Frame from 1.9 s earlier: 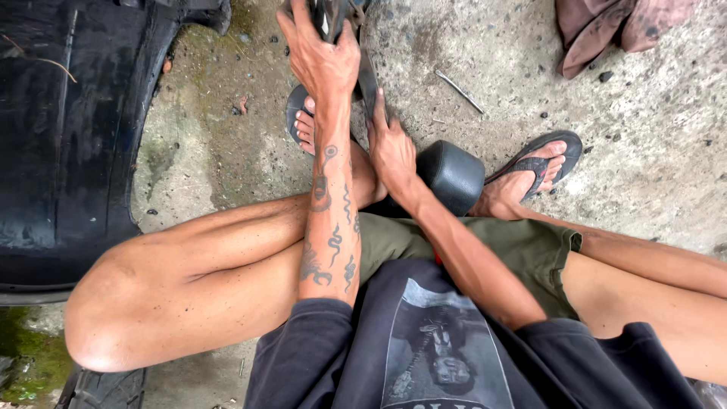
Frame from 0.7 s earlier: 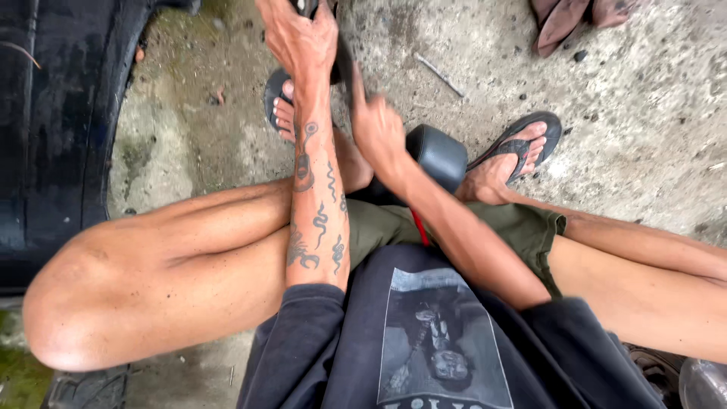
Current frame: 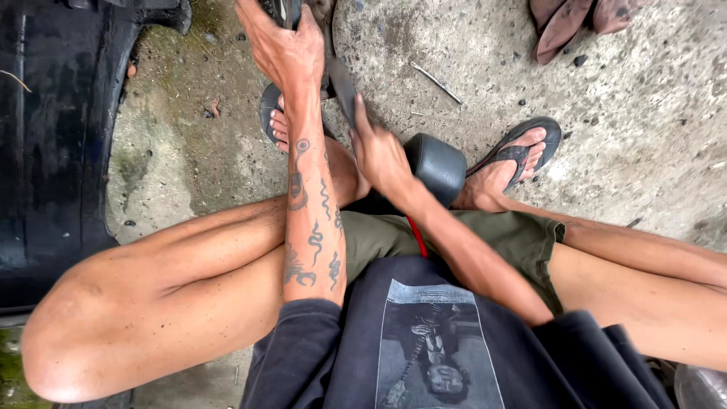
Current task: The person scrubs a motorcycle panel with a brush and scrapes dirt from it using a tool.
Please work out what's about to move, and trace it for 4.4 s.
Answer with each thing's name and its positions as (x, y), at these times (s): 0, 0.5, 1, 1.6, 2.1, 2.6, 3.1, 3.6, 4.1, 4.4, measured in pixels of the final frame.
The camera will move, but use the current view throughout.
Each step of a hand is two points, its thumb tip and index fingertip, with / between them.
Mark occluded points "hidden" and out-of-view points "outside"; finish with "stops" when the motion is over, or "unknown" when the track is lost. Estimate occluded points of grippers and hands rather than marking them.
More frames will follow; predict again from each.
flat-handled wire brush: (345, 93) (328, 57) (351, 99) (351, 100) (329, 58) (349, 95) (355, 108) (337, 69) (352, 36) (360, 32)
left hand: (305, 4)/outside outside (305, 3)/outside outside outside (302, 2)/outside outside (294, 9)/outside (316, 17)/outside (319, 13)/outside
right hand: (352, 123)/(359, 83) (343, 107)/(345, 65) (361, 135)/(361, 99) (359, 130)/(361, 91) (344, 102)/(346, 64) (358, 132)/(360, 92) (366, 140)/(366, 107) (346, 113)/(348, 75) (369, 66)/(354, 31) (373, 54)/(356, 29)

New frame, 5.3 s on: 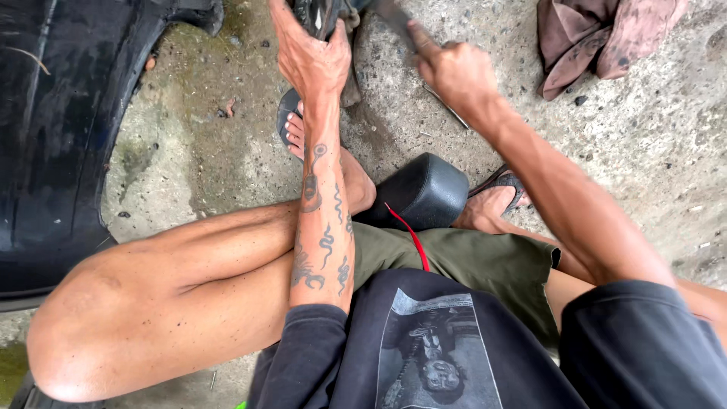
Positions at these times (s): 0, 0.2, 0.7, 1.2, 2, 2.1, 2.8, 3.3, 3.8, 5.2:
dirty dark motorcycle panel: (334, 14) (333, 14) (335, 17) (337, 12) (332, 17) (332, 19) (343, 6) (345, 2) outside outside
flat-handled wire brush: (400, 23) (379, 57) (376, 63) (385, 43) (388, 125) (380, 86) (369, 84) (361, 81) (374, 59) (445, 32)
left hand: (341, 18)/outside (342, 18)/outside (343, 20)/outside (347, 24)/outside (338, 15)/outside (339, 18)/outside outside (333, 6)/outside (331, 6)/outside outside
right hand: (420, 56)/(418, 17) (404, 79)/(396, 51) (399, 77)/(384, 55) (392, 64)/(382, 42) (426, 141)/(400, 132) (393, 122)/(388, 86) (389, 119)/(378, 82) (372, 98)/(364, 63) (412, 55)/(392, 18) (433, 61)/(452, 29)

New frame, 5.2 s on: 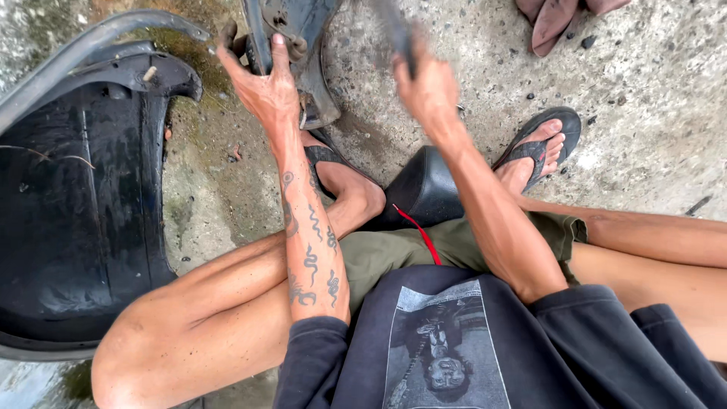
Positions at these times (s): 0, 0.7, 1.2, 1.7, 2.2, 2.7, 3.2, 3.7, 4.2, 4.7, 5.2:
dirty dark motorcycle panel: (295, 25) (295, 26) (297, 29) (294, 36) (300, 37) (303, 35) (303, 37) (299, 42) (296, 46) stops
flat-handled wire brush: (398, 30) (469, 48) stops
thin metal scraping tool: hidden (424, 93) (415, 85) (374, 96) (332, 108) (324, 96) (328, 96) (320, 96) stops
left hand: (274, 39)/(231, 28) (283, 43)/(240, 25) (254, 70)/(246, 37) (259, 75)/(247, 44) (284, 94)/(263, 57) (281, 88)/(264, 56) (281, 89)/(262, 58) (275, 90)/(259, 61) stops
right hand: (390, 63)/(402, 25) (435, 103)/(442, 96) (414, 107)/(421, 98) (416, 97)/(414, 101) (335, 114)/(332, 114) (336, 102)/(329, 94) (341, 106)/(338, 102) (342, 104)/(335, 99) (341, 99)/(329, 96) (340, 102)/(331, 93) (338, 104)/(334, 103)

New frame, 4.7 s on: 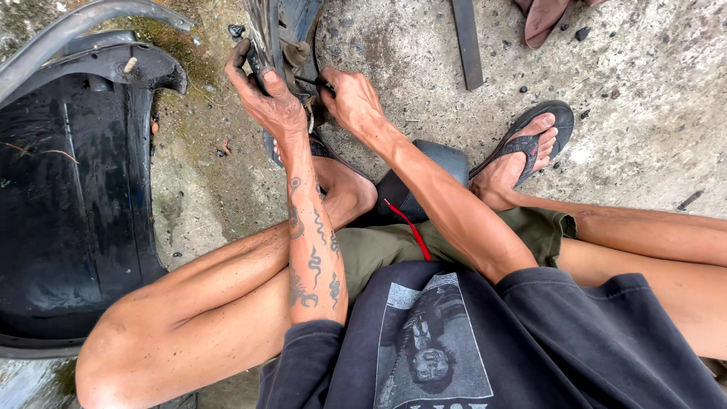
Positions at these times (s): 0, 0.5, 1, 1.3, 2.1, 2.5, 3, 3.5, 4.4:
dirty dark motorcycle panel: (286, 27) (287, 28) (287, 26) (290, 23) (292, 22) (290, 22) (292, 24) (289, 24) (268, 32)
thin metal scraping tool: (312, 82) (312, 86) (312, 78) (313, 79) (317, 79) (318, 69) (317, 71) (318, 72) (321, 54)
left hand: (265, 76)/(246, 47) (265, 74)/(246, 44) (265, 74)/(247, 45) (266, 73)/(248, 43) (269, 73)/(250, 43) (264, 73)/(247, 45) (264, 72)/(247, 44) (263, 73)/(245, 44) (256, 86)/(235, 58)
right hand: (335, 89)/(326, 79) (333, 91)/(328, 89) (336, 82)/(324, 73) (331, 84)/(327, 83) (330, 87)/(327, 82) (332, 75)/(332, 71) (340, 78)/(328, 78) (340, 79)/(337, 80) (347, 55)/(337, 60)

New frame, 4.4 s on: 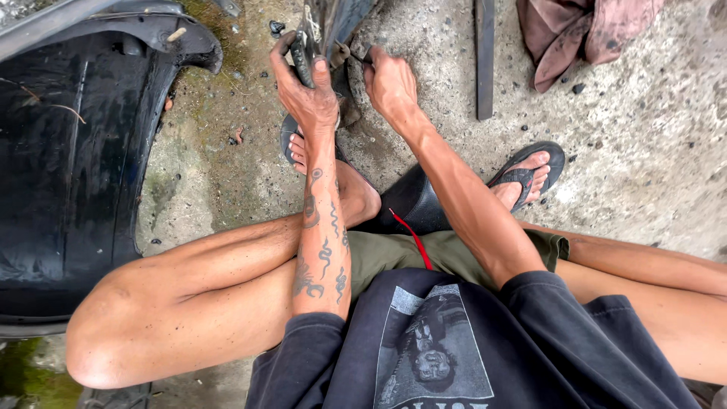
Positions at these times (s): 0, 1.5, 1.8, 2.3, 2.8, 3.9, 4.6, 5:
dirty dark motorcycle panel: (336, 20) outside outside outside (346, 27) (348, 23) (343, 12) (338, 9)
flat-handled wire brush: (485, 55) (485, 55) (485, 55) (485, 55) (485, 55) (485, 55) (399, 54) (426, 46)
thin metal scraping tool: (359, 59) (419, 45) (502, 77) (484, 82) (360, 97) hidden hidden (413, 148)
left hand: (317, 66)/(293, 40) (316, 63)/(296, 37) (317, 63)/(293, 35) (315, 71)/(288, 40) (286, 54)/(299, 28) (295, 56)/(302, 31) (281, 47)/(296, 30) (279, 54)/(294, 30)
right hand: (383, 64)/(373, 67) (424, 61)/(420, 57) (498, 89)/(500, 85) (478, 94)/(498, 86) (368, 112)/(355, 95) (467, 74)/(475, 61) (399, 87)/(400, 73) (421, 78)/(429, 60)

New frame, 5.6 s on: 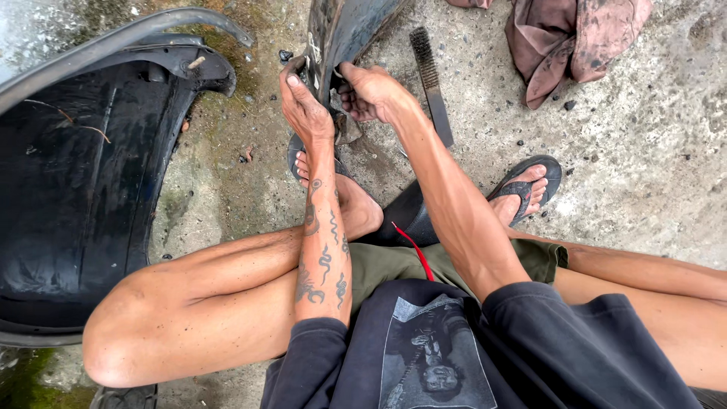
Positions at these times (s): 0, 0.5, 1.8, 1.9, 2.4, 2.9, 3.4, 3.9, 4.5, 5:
flat-handled wire brush: (432, 87) (432, 87) (432, 87) (432, 83) (347, 98) (371, 88) (353, 103) (402, 87) (344, 90) (349, 94)
left hand: (291, 80)/(300, 60) (295, 76)/(305, 60) (280, 68)/(295, 60) (281, 72)/(294, 63) (277, 66)/(292, 69) (276, 66)/(289, 64) (290, 76)/(298, 64) (288, 70)/(298, 68) stops
right hand: (342, 63)/(345, 95) (342, 64)/(349, 82) (435, 81)/(456, 67) (426, 112)/(459, 91) (355, 116)/(351, 128) (383, 108)/(362, 111) (367, 110)/(354, 131) (419, 114)/(402, 134) (364, 104)/(370, 117) (374, 107)/(390, 115)

